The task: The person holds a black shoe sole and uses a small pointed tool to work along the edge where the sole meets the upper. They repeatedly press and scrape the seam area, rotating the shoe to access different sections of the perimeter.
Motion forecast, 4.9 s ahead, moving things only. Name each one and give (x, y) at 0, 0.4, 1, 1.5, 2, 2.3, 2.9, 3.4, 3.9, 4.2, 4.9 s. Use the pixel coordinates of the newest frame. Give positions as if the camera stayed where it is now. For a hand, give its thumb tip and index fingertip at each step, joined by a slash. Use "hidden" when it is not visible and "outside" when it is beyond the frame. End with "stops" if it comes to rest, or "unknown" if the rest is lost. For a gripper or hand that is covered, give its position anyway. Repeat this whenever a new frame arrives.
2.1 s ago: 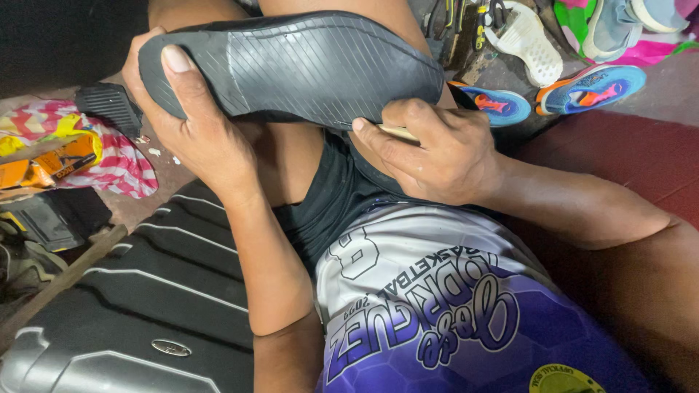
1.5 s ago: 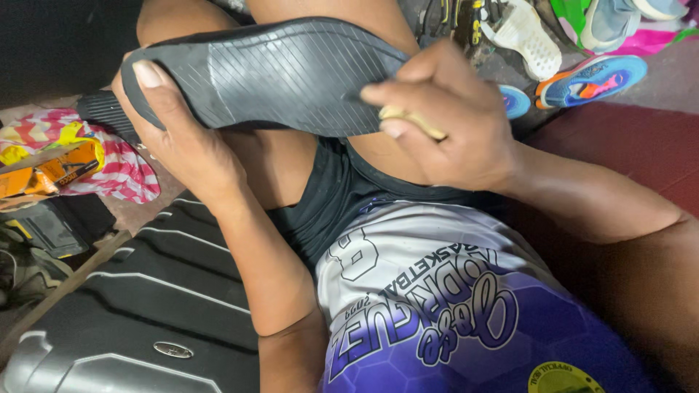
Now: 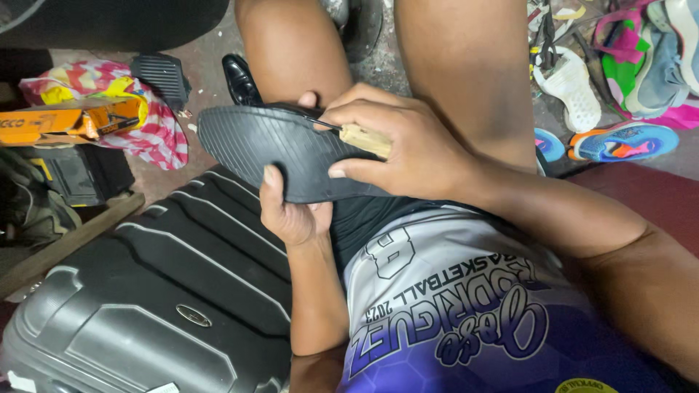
black shoe with ribbed sole: (311, 153) (309, 144) (308, 127) (311, 125) (321, 122) (318, 121) (317, 123) (338, 119) (344, 121) (344, 125) (321, 131)
wooden-handled pointed tool: (360, 138) (356, 123) (345, 109) (339, 107) (336, 97) (329, 93) (329, 94) (349, 109) (369, 123) (368, 127) (330, 101)
left hand: (271, 174)/(284, 121) (273, 145)/(282, 108) (289, 134)/(285, 116) (307, 134)/(294, 119) (309, 127)/(296, 110) (310, 128)/(295, 111) (306, 130)/(295, 112) (327, 127)/(317, 112) (331, 125)/(325, 109) (327, 124)/(322, 109) (305, 133)/(299, 117)
right hand: (341, 171)/(330, 124) (347, 130)/(341, 103) (360, 132)/(335, 99) (359, 131)/(331, 100) (348, 123)/(330, 90) (346, 122)/(321, 85) (359, 123)/(326, 87) (356, 127)/(333, 95) (362, 129)/(347, 107) (361, 130)/(348, 109) (348, 124)/(322, 94)

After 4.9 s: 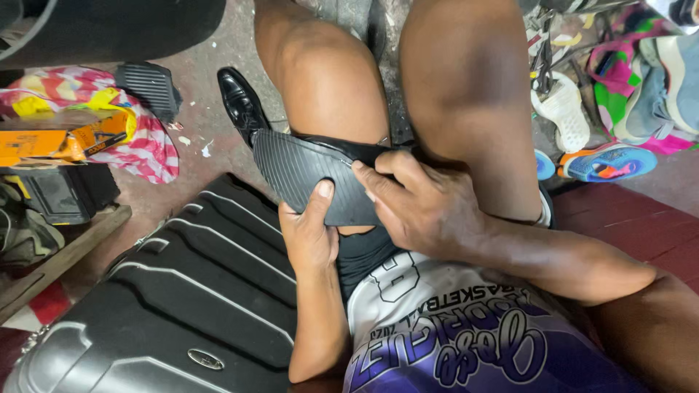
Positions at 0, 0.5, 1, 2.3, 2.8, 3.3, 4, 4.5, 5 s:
wooden-handled pointed tool: (363, 171) (346, 156) (342, 161) (363, 164) (351, 161) (359, 171) (355, 165) (367, 175) (351, 166)
right hand: (379, 193)/(357, 167) (367, 183)/(344, 154) (357, 180)/(340, 153) (380, 187)/(362, 161) (367, 184)/(346, 160) (376, 191)/(357, 167) (365, 187)/(350, 162) (377, 197)/(361, 173) (361, 188)/(343, 164)

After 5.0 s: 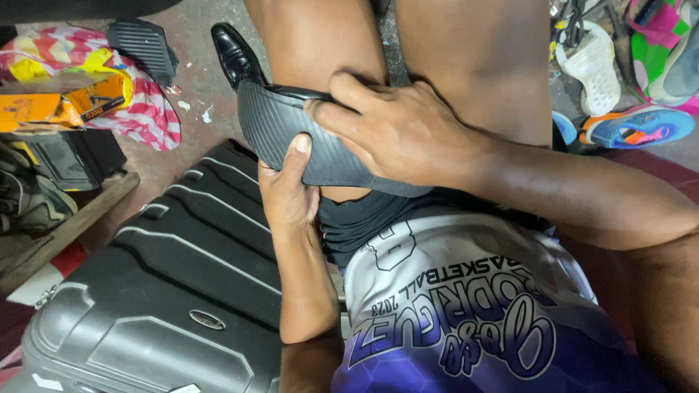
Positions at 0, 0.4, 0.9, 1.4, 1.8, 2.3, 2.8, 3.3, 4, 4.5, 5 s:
black shoe with ribbed sole: (325, 144) (324, 148) (326, 144) (329, 143) (328, 143) (331, 142) (354, 137) (449, 211) (373, 42) (349, 115) (306, 108)
wooden-handled pointed tool: (322, 111) (328, 119) (326, 113) (337, 84) (377, 97) (509, 109) (544, 45) (540, 43) (548, 86) (451, 135) (404, 150)
left hand: (304, 141)/(293, 120) (297, 145)/(292, 120) (304, 142)/(294, 120) (314, 148)/(297, 119) (301, 156)/(284, 123) (239, 179)/(276, 146) (239, 200)/(286, 149) (289, 204)/(347, 149) (316, 53)/outside (199, 153)/(206, 50) (242, 107)/(216, 74)
right hand: (336, 136)/(314, 110) (344, 143)/(322, 116) (339, 135)/(319, 105) (328, 99)/(310, 65) (360, 114)/(365, 88) (482, 132)/(498, 80) (512, 85)/(522, 31) (517, 129)/(472, 54) (446, 164)/(549, 32) (425, 190)/(443, 117) (395, 159)/(387, 127)

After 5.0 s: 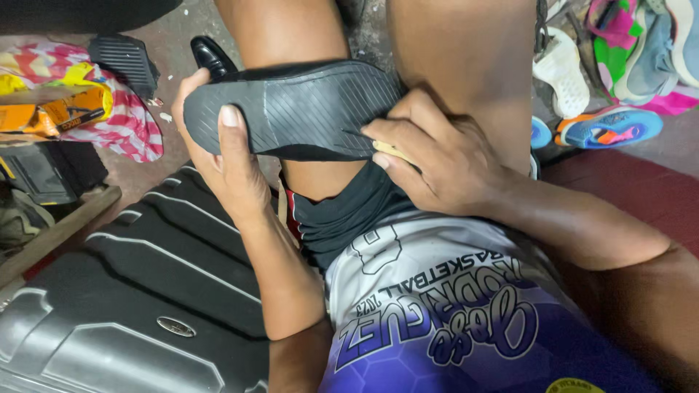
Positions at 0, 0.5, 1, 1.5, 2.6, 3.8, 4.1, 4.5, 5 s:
black shoe with ribbed sole: (293, 111) (293, 113) (287, 110) (278, 112) (283, 110) (283, 107) (281, 107) (280, 106) (289, 106)
wooden-handled pointed tool: (387, 148) (366, 144) (359, 145) (359, 142) (358, 130) (346, 121) (352, 125) (346, 120) (339, 121)
left hand: (230, 111)/(206, 82) (221, 124)/(211, 99) (220, 144)/(225, 113) (297, 155)/(262, 119) (317, 150)/(292, 118) (322, 146)/(299, 118) (314, 144)/(290, 113) (319, 147)/(299, 119) (327, 146)/(307, 121)
right hand: (379, 158)/(369, 127) (375, 169)/(357, 140) (368, 167)/(347, 144) (371, 160)/(349, 136) (373, 146)/(349, 123) (364, 139)/(336, 115) (376, 143)/(348, 120) (366, 136)/(337, 118) (356, 134)/(328, 118)

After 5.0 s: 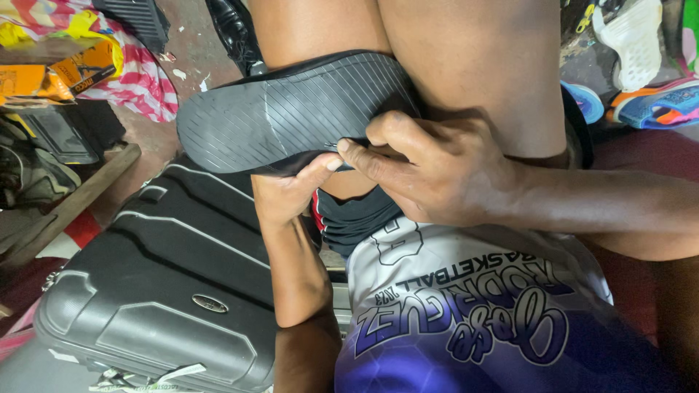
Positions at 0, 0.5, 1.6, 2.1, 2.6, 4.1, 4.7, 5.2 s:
black shoe with ribbed sole: (297, 114) (291, 118) (282, 123) (275, 118) (277, 127) (283, 116) (271, 131) (271, 176)
wooden-handled pointed tool: (352, 150) (336, 152) (322, 155) (312, 147) (319, 156) (307, 151) (346, 142) (432, 120)
left hand: (338, 157)/(316, 129) (333, 157)/(316, 130) (329, 155)/(312, 126) (321, 153)/(303, 114) (317, 161)/(301, 122) (319, 154)/(306, 119) (317, 164)/(294, 116) (270, 197)/(236, 117)
right hand: (370, 163)/(340, 148) (365, 170)/(326, 151) (350, 169)/(310, 151) (347, 169)/(306, 148) (354, 169)/(315, 153) (363, 177)/(304, 148) (346, 161)/(314, 142) (392, 134)/(377, 103)

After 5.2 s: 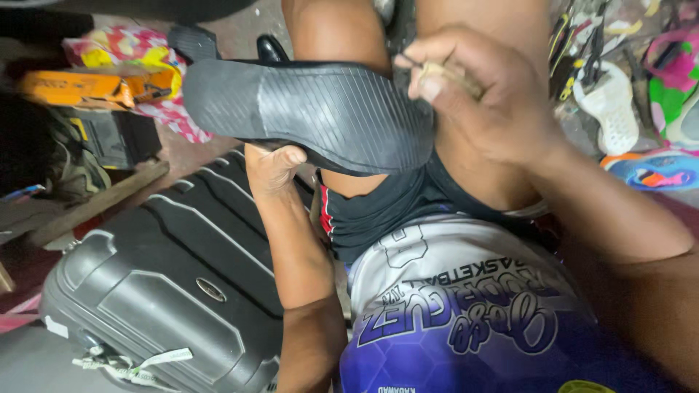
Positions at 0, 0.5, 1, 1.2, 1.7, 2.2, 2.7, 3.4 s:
black shoe with ribbed sole: (311, 115) (375, 76) stops
wooden-handled pointed tool: (442, 76) (414, 146) (381, 130) (446, 122) (512, 92) (497, 84) (545, 80) (515, 83)
left hand: (299, 158)/(281, 96) (261, 149)/(249, 139) (316, 124)/(319, 131) (259, 94)/(275, 122) (419, 42)/outside (476, 60)/(479, 10) (453, 56)/(456, 53) (459, 57)/(460, 56)
right hand: (411, 84)/(402, 62) (400, 156)/(382, 106) (390, 161)/(384, 136) (434, 138)/(436, 103) (480, 99)/(496, 59) (472, 90)/(483, 68) (515, 93)/(543, 36) (522, 103)/(532, 58)

